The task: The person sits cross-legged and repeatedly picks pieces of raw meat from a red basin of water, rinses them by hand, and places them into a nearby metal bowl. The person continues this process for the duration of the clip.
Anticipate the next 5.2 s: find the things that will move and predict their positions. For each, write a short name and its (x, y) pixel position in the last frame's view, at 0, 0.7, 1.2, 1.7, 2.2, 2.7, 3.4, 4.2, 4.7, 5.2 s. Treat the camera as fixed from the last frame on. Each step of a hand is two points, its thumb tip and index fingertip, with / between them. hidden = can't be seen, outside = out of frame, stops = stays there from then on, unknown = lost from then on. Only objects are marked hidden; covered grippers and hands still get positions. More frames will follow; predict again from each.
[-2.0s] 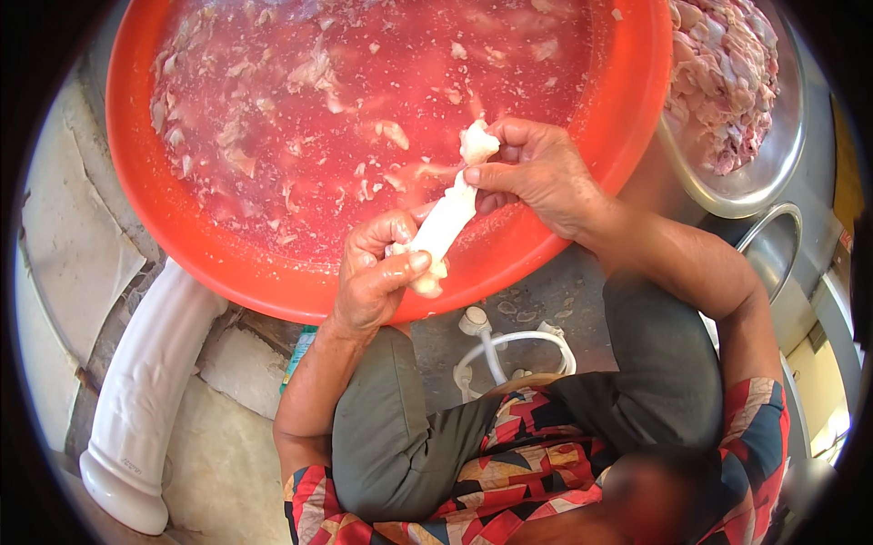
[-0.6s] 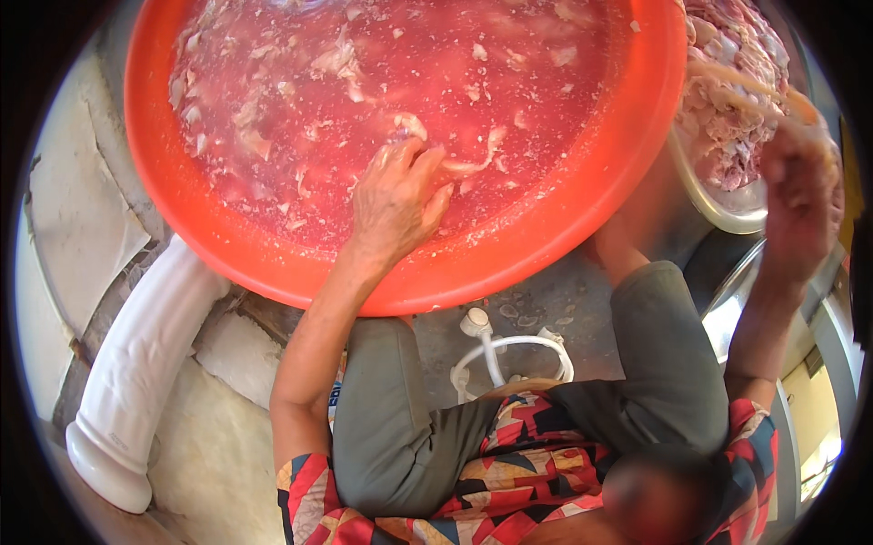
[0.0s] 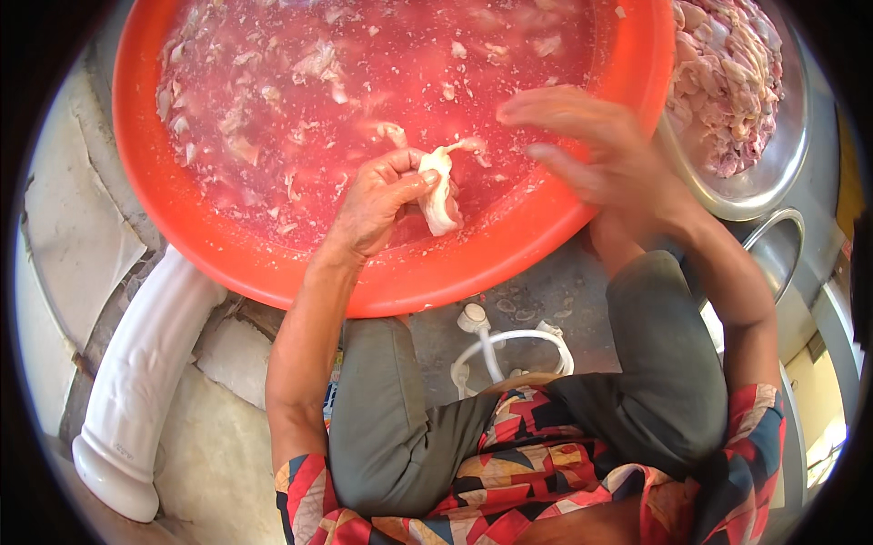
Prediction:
cream-colored flap of meat: (438, 188) (430, 195) (426, 179) (420, 179) (428, 189) (406, 186) (461, 203) hidden hidden hidden
pink meat piece with white skin: hidden hidden hidden hidden hidden hidden hidden hidden (352, 156) (413, 196)
left hand: (433, 172)/(445, 173) (447, 233)/(434, 168) (433, 226)/(409, 152) (427, 210)/(404, 153) (436, 213)/(412, 155) (398, 209)/(377, 150) (435, 226)/(431, 174) (245, 156)/(234, 152) (353, 151)/(357, 133) (417, 209)/(421, 167)
right hand: (541, 150)/(520, 116) (453, 165)/(457, 166) (470, 145)/(465, 153) (463, 176)/(456, 163) (450, 205)/(453, 178) (475, 168)/(445, 144) (494, 202)/(490, 191) (723, 125)/(726, 91) (578, 163)/(561, 134) (471, 169)/(448, 148)

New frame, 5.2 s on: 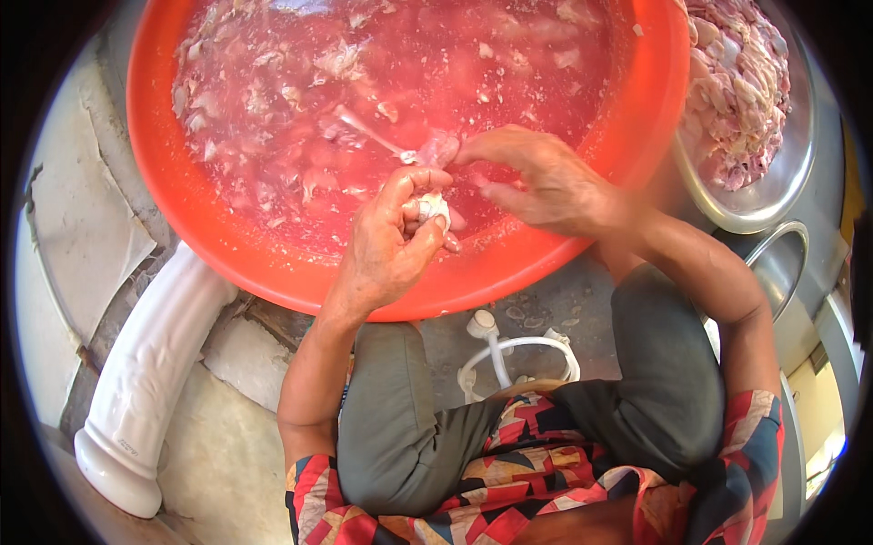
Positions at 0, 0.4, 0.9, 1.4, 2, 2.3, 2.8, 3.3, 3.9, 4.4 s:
pink meat piece with white skin: (432, 204) (420, 210) (427, 204) (441, 190) (442, 185) (450, 172) (465, 185) (463, 192) (497, 139) hidden
left hand: (436, 217)/(441, 176) (394, 215)/(399, 185) (405, 222)/(414, 198) (429, 212)/(425, 202) (424, 211)/(418, 201) (427, 208)/(429, 175) (454, 198)/(473, 190) (401, 173)/(458, 182) (435, 182)/(467, 189) (459, 209)/(477, 183)
right hand: (490, 180)/(468, 159) (450, 212)/(445, 203) (442, 184)/(441, 188) (442, 170)/(439, 178) (444, 158)/(447, 153) (448, 147)/(449, 140) (480, 121)/(471, 120) (488, 194)/(463, 159) (506, 143)/(490, 129) (799, 127)/(816, 112)

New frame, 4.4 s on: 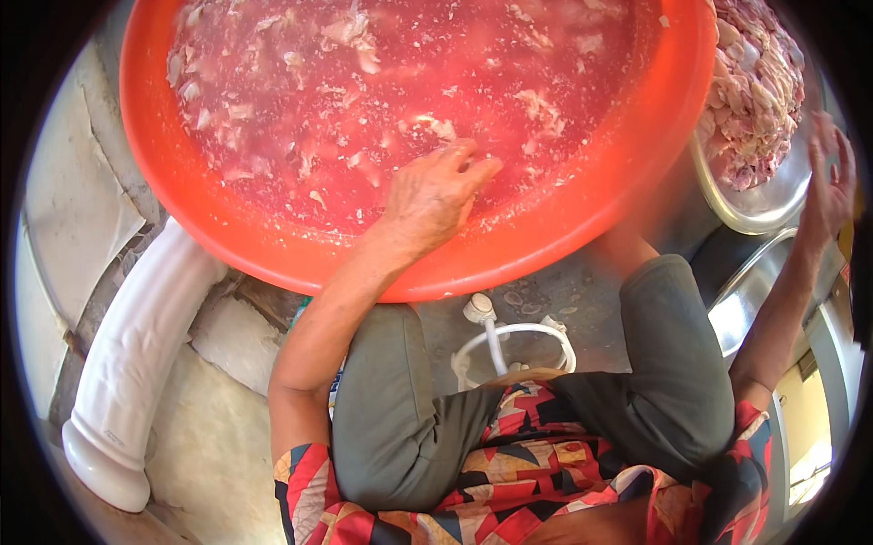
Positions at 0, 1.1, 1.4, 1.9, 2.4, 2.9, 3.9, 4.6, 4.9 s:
small pink and white meat chunk: hidden (489, 181) (495, 175) (538, 188) hidden hidden hidden hidden hidden
white skin-covered meat piece: hidden hidden hidden hidden hidden (424, 172) (470, 191) (461, 181) (478, 154)
rounded pink meat chunk: hidden hidden hidden hidden hidden (407, 147) (499, 139) (496, 103) (496, 103)
left hand: (466, 188)/(487, 162) (475, 190)/(492, 200) (471, 186)/(494, 206) (488, 219)/(492, 235) (319, 176)/(296, 152) (416, 146)/(423, 126) (461, 208)/(457, 139) (458, 205)/(469, 126) (466, 193)/(479, 161)

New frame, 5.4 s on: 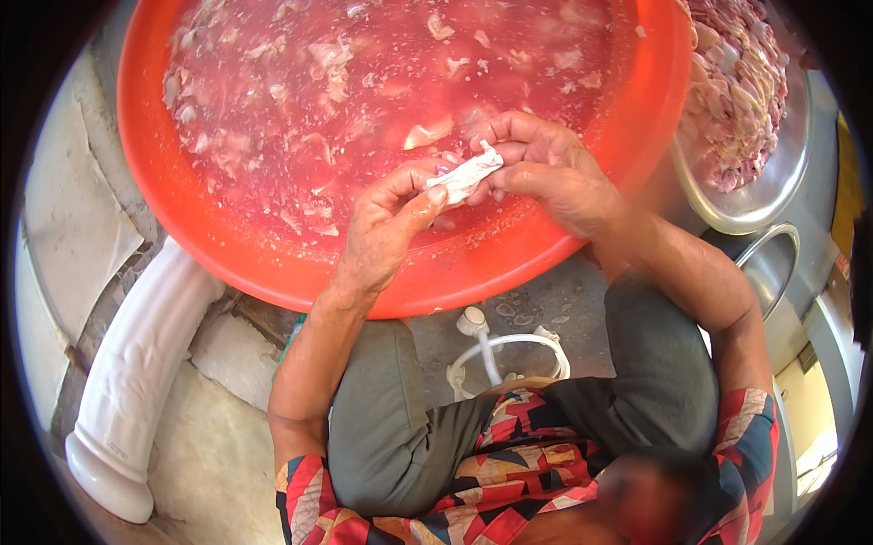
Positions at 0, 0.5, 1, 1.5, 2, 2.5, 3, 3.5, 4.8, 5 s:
white skin-covered meat piece: (465, 176) (467, 174) (491, 146) (445, 197) (435, 214) (459, 199) (477, 184) (463, 200) (478, 189) (478, 189)
left hand: (437, 188)/(450, 187) (435, 192)/(448, 191) (410, 181)/(441, 175) (430, 202)/(420, 141) (420, 199)/(417, 121) (433, 171)/(448, 153) (463, 190)/(461, 173) (433, 176)/(429, 175) (456, 217)/(445, 205) (452, 210)/(448, 201)
right hand: (494, 171)/(477, 152) (504, 142)/(483, 141) (531, 113)/(509, 110) (475, 199)/(463, 177) (464, 222)/(445, 209) (471, 198)/(471, 190) (481, 180)/(476, 180) (489, 211)/(479, 203) (493, 212)/(477, 214) (495, 211)/(478, 216)

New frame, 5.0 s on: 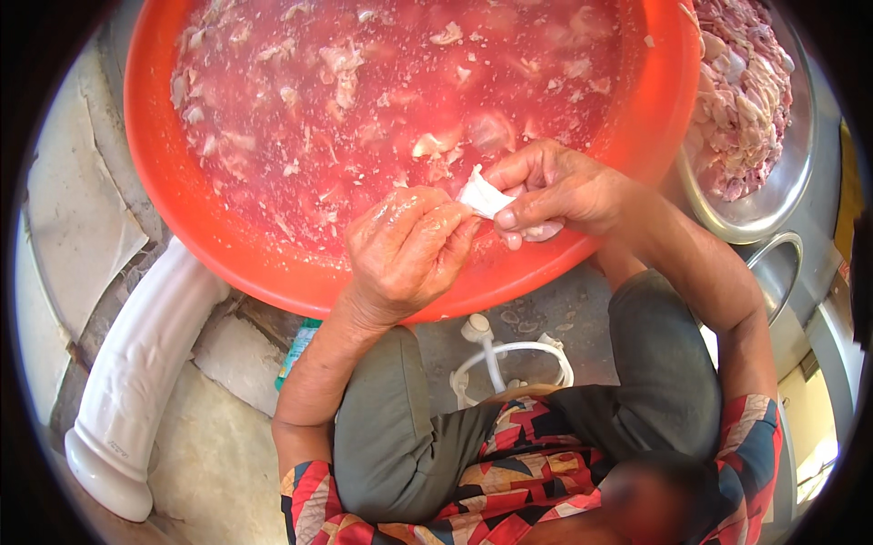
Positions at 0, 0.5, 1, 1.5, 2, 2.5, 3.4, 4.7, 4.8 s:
white skin-covered meat piece: (488, 198) (482, 196) (482, 168) (492, 163) (497, 175) (475, 202) (576, 171) hidden hidden
triangular white meat piece: hidden hidden hidden hidden hidden hidden (422, 220) (467, 207) (467, 207)
left hand: (461, 218)/(458, 210) (451, 222)/(448, 216) (454, 251)/(452, 251) (498, 352)/(507, 337) (472, 243)/(482, 189) (418, 171)/(429, 173) (393, 172)/(397, 168) (433, 204)/(433, 193) (435, 206)/(434, 193)
right hand: (505, 220)/(488, 224) (506, 218)/(491, 223) (511, 202)/(482, 196) (519, 111)/(471, 170) (522, 135)/(482, 195) (501, 192)/(495, 223) (591, 165)/(573, 177) (481, 225)/(469, 218) (480, 226)/(468, 218)

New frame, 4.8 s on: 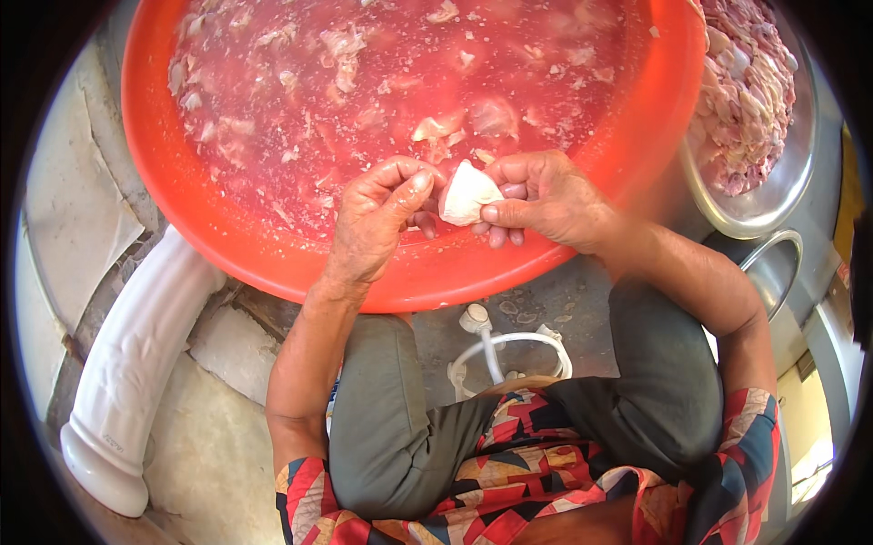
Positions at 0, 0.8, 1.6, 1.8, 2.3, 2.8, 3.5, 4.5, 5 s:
triangular white meat piece: (468, 193) (465, 197) (503, 218) (626, 160) hidden hidden hidden hidden hidden
narrow cream strip of meat: (436, 128) (436, 128) (436, 128) (436, 128) (451, 141) (453, 194) (463, 194) (461, 191) (443, 212)
left hand: (436, 191)/(435, 178) (436, 212)/(439, 178) (463, 221)/(467, 192) (427, 158)/(420, 136) (432, 154)/(429, 148) (449, 201)/(448, 179) (463, 213)/(459, 180) (428, 208)/(430, 183) (428, 193)/(409, 179)
right hand: (482, 212)/(469, 205) (505, 209)/(467, 201) (511, 217)/(494, 191) (653, 162)/(637, 129) (654, 143)/(644, 110) (472, 208)/(464, 187) (494, 165)/(480, 156) (502, 197)/(501, 188) (516, 283)/(497, 270)

